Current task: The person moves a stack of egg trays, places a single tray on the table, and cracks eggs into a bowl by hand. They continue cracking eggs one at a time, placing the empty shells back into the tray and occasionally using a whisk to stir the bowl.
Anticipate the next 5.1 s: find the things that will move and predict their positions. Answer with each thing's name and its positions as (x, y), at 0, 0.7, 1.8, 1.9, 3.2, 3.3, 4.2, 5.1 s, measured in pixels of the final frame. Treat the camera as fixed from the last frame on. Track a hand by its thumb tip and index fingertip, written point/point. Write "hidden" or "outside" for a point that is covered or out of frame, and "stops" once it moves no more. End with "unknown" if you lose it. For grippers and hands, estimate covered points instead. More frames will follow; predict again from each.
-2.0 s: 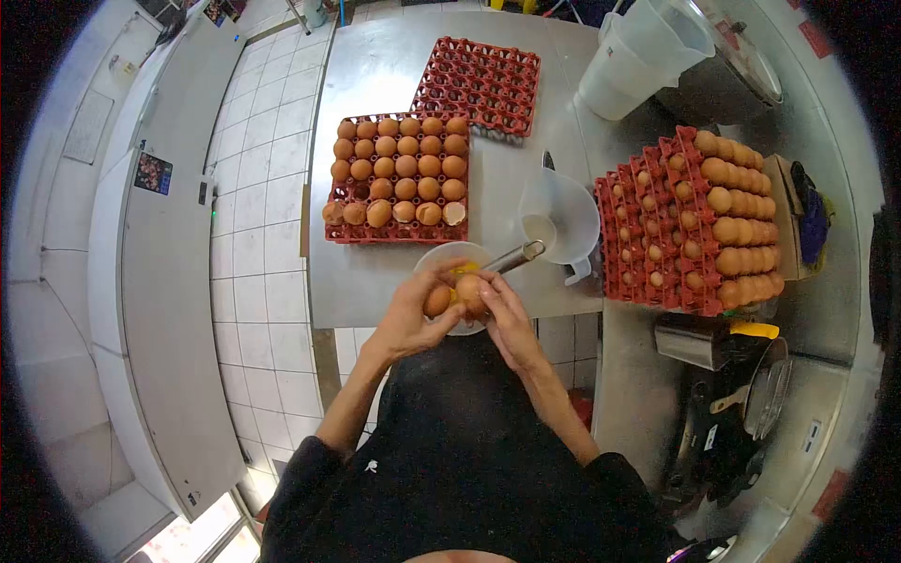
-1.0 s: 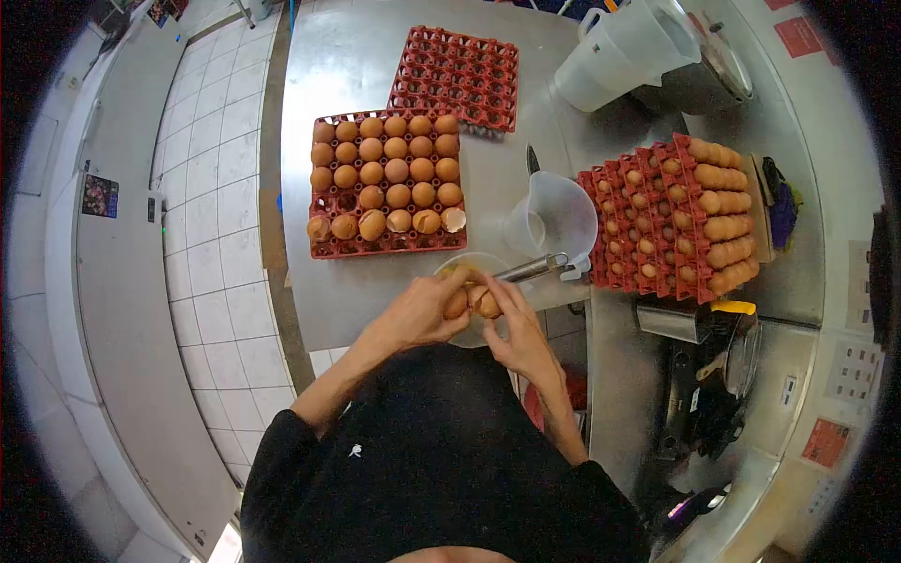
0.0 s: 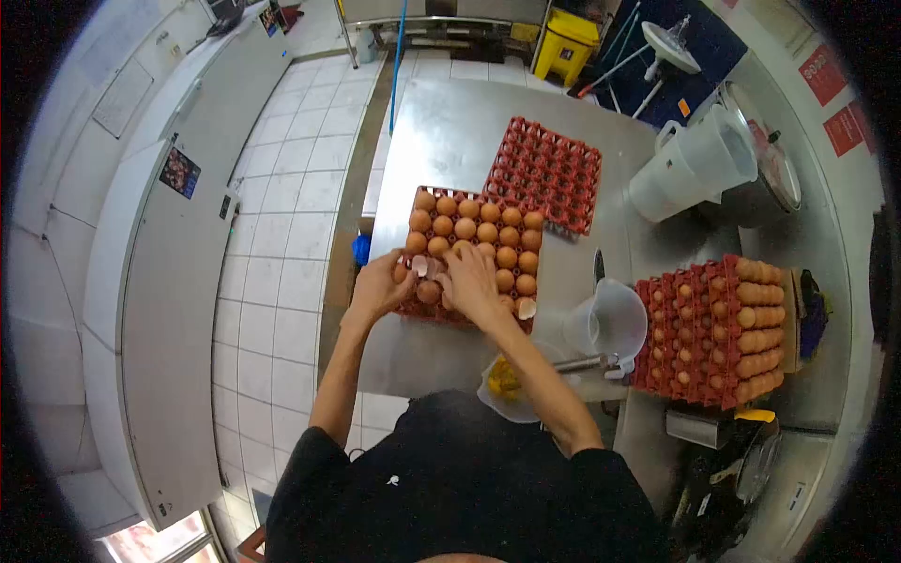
brown egg: (401, 272) (430, 277) (517, 361) (517, 365) hidden hidden (523, 272) (503, 509)
brown egg: (468, 271) (485, 269) (544, 362) (543, 368) hidden hidden hidden hidden
left hand: (413, 268)/(406, 250) (446, 280)/(433, 254) (533, 367)/(546, 334) (534, 371)/(545, 345) (445, 271)/(442, 250) (456, 267)/(450, 243) (559, 298)/(561, 260) (505, 515)/(504, 502)
right hand: (440, 273)/(445, 246) (497, 257)/(486, 247) (540, 369)/(544, 342) (538, 377)/(547, 348) (449, 248)/(440, 247) (452, 257)/(450, 255) (576, 334)/(552, 318) (527, 544)/(531, 527)

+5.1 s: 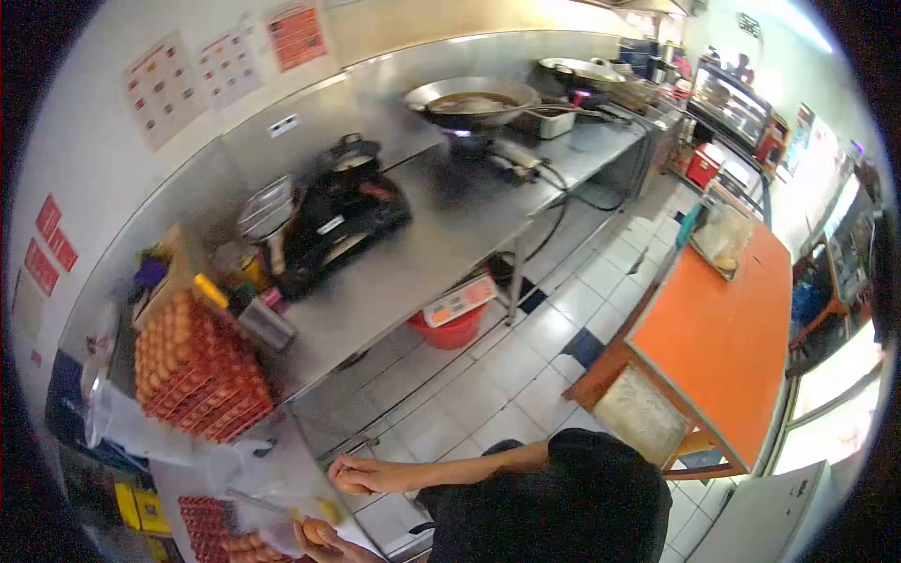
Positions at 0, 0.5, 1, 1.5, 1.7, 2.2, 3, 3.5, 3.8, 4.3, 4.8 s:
brown egg: (308, 532) (566, 410) (488, 454) outside (261, 549) (267, 539) (278, 537) hidden hidden hidden outside
brown egg: hidden (541, 410) (501, 424) (300, 513) (269, 524) (279, 511) (279, 519) (275, 527) (265, 552) outside outside
brown egg: (262, 554) (262, 554) (262, 554) (262, 554) (262, 554) (262, 554) (262, 554) (262, 554) (262, 554) (251, 553) (237, 552)
left hand: (305, 533)/(309, 530) (584, 404)/(545, 394) (500, 449)/(467, 449) (300, 551)/outside (265, 545)/(250, 559) (264, 532)/(250, 538) (274, 529)/(263, 535) (272, 537)/(256, 537) (267, 560)/(252, 562) outside outside
right hand: (341, 475)/(332, 478) (546, 399)/(530, 402) (482, 422)/(473, 426) (282, 510)/(280, 515) (254, 522)/(253, 529) (266, 515)/(263, 512) (275, 520)/(263, 528) (264, 515)/(250, 529) (254, 545)/(238, 556) outside/(251, 561) (224, 549)/(235, 560)

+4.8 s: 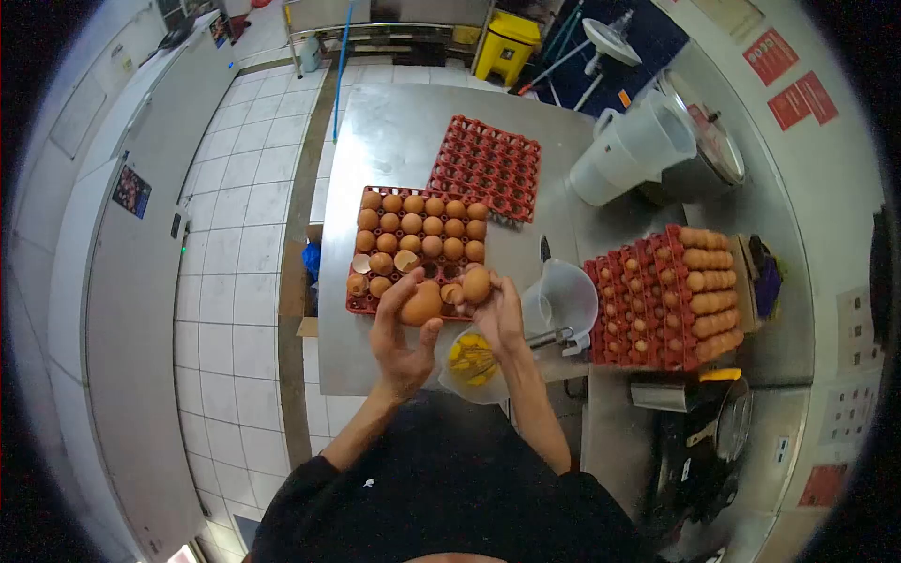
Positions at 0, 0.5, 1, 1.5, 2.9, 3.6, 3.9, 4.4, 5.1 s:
brown egg: (421, 303) (509, 349) (479, 362) (475, 355) hidden (493, 327) (495, 345) (478, 370) (470, 365)
brown egg: (477, 284) (517, 342) (504, 358) (499, 353) (431, 268) stops
brown egg: (475, 272) (475, 272) (475, 272) (475, 272) (473, 272) (503, 319) (508, 341) (501, 368) (495, 364)
left hand: (450, 314)/(428, 279) (521, 358)/(499, 329) (494, 367)/(505, 336) (489, 361)/(496, 335) (408, 313)/(402, 300) (500, 337)/(492, 300) (510, 352)/(508, 320) (495, 375)/(503, 346) (483, 373)/(484, 348)
right hand: (489, 270)/(467, 268) (534, 339)/(516, 322) (505, 368)/(508, 339) (500, 365)/(508, 330) (464, 269)/(484, 254) (514, 318)/(498, 293) (521, 341)/(508, 317) (500, 374)/(507, 349) (496, 375)/(500, 345)

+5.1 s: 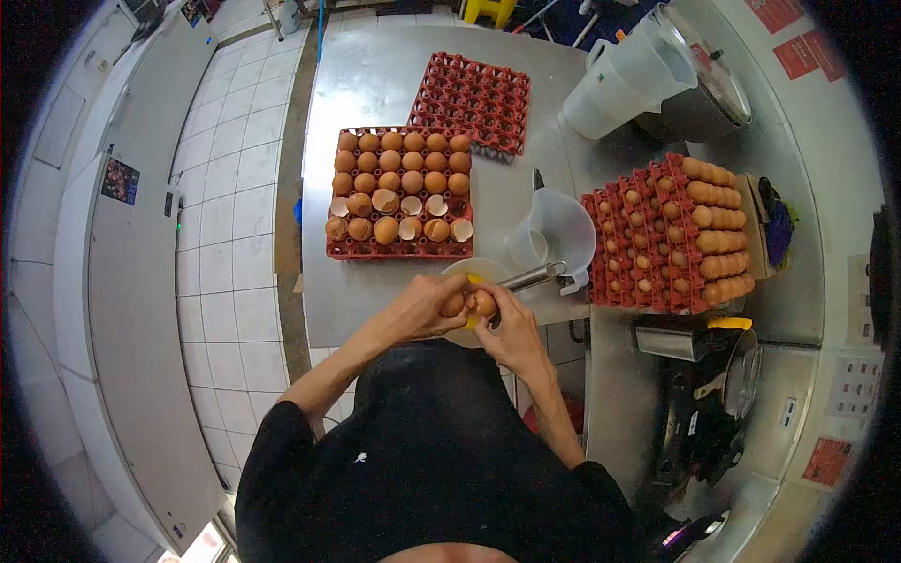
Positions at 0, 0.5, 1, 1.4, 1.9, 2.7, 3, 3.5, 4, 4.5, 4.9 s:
brown egg: (452, 304) (440, 297) (430, 285) (379, 240) (402, 237) (458, 282) (460, 294) (451, 296) (432, 208) (369, 270) (390, 248)
brown egg: (481, 303) (472, 293) (464, 281) (410, 202) stops
brown egg: (459, 184) (459, 184) (459, 184) (458, 182) (465, 187) (500, 281) (491, 296) (490, 295) (460, 206) hidden hidden
left hand: (466, 313)/(467, 285) (448, 303)/(458, 275) (440, 288)/(439, 260) (403, 235)/(386, 207) (409, 243)/(401, 215) (480, 289)/(477, 252) (479, 301)/(492, 262) (467, 302)/(481, 272) (448, 216)/(438, 193) (387, 256)/(376, 246) (400, 247)/(385, 229)
right hand: (481, 315)/(485, 281) (487, 309)/(475, 269) (467, 289)/(453, 248) (440, 193)/(452, 160) (467, 175)/(469, 164) (516, 274)/(507, 252) (486, 299)/(493, 271) (490, 309)/(493, 268) (456, 222)/(462, 186) (430, 174)/(446, 161) (431, 171)/(449, 158)

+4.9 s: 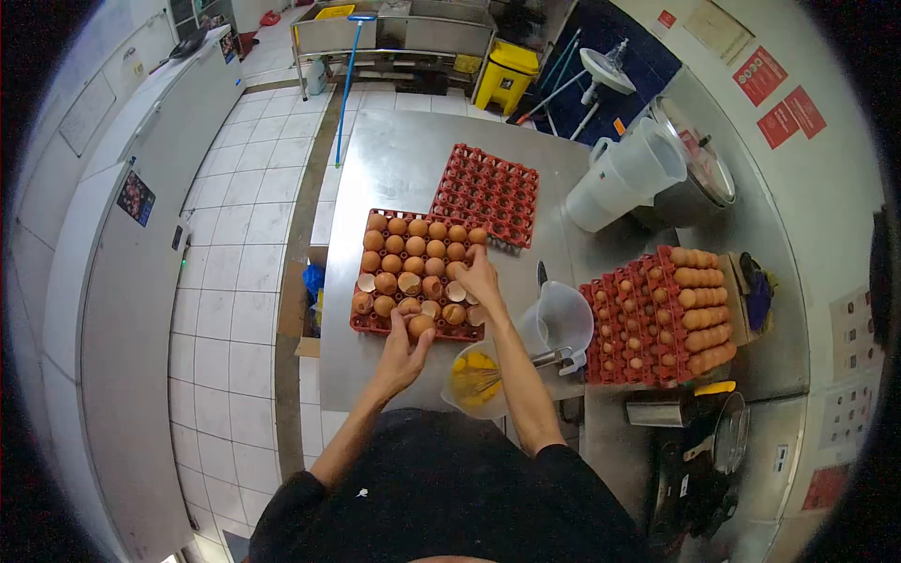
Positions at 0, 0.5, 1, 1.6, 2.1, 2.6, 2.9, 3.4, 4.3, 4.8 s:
brown egg: (421, 327) (436, 327) (477, 343) (476, 383) (472, 378) (474, 377) (473, 378) (442, 367) (389, 346) (410, 307)
brown egg: (456, 270) (462, 265) (510, 349) (499, 381) (495, 376) (494, 375) (496, 376) (504, 383) hidden hidden
left hand: (431, 327)/(417, 309) (451, 332)/(436, 307) (502, 354)/(490, 319) (492, 391)/(501, 360) (486, 385)/(495, 356) (487, 384)/(496, 356) (487, 383)/(498, 356) (479, 386)/(500, 364) (404, 340)/(391, 320) (423, 317)/(404, 287)
right hand: (453, 259)/(469, 249) (464, 259)/(473, 245) (528, 340)/(513, 323) (491, 389)/(498, 361) (488, 386)/(493, 354) (490, 383)/(491, 353) (492, 385)/(492, 353) (510, 394)/(506, 355) (421, 268)/(433, 251) (451, 256)/(452, 243)

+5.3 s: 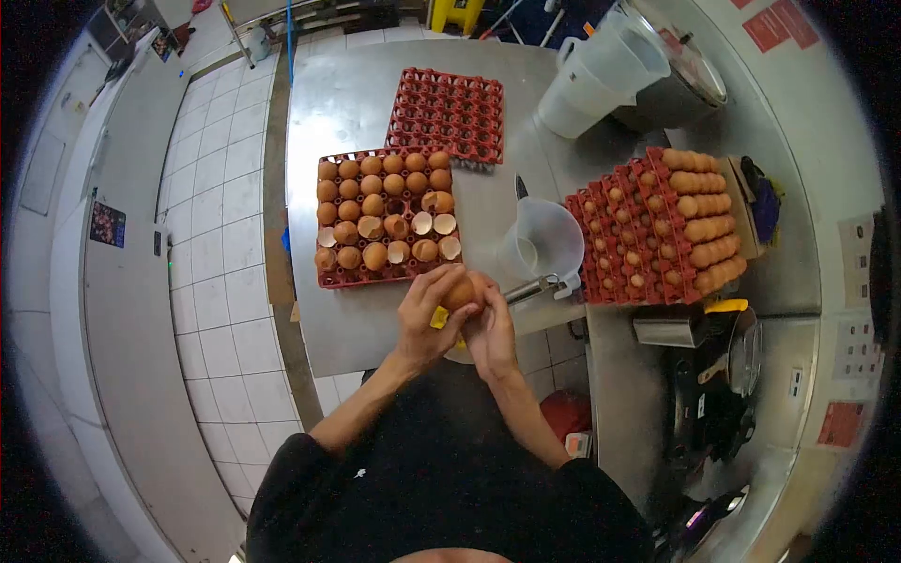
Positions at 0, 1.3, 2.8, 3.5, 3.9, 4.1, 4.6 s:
brown egg: (458, 293) (455, 304) (413, 203) stops
pinkish brown egg: (476, 287) (500, 322) (493, 319) (513, 323) (522, 320) (522, 326) (479, 279)
brown egg: (372, 207) (372, 207) (385, 198) (480, 317) (491, 317) (492, 316) (448, 266)
left hand: (469, 298)/(450, 262) (461, 310)/(476, 286) (399, 214)/(384, 186) (483, 320)/(472, 299) (496, 326)/(488, 298) (488, 329)/(489, 298) (451, 284)/(444, 245)
right hand: (492, 283)/(475, 270) (481, 316)/(487, 285) (507, 297)/(486, 297) (501, 324)/(497, 296) (507, 323)/(504, 296) (509, 324)/(510, 294) (461, 277)/(460, 240)

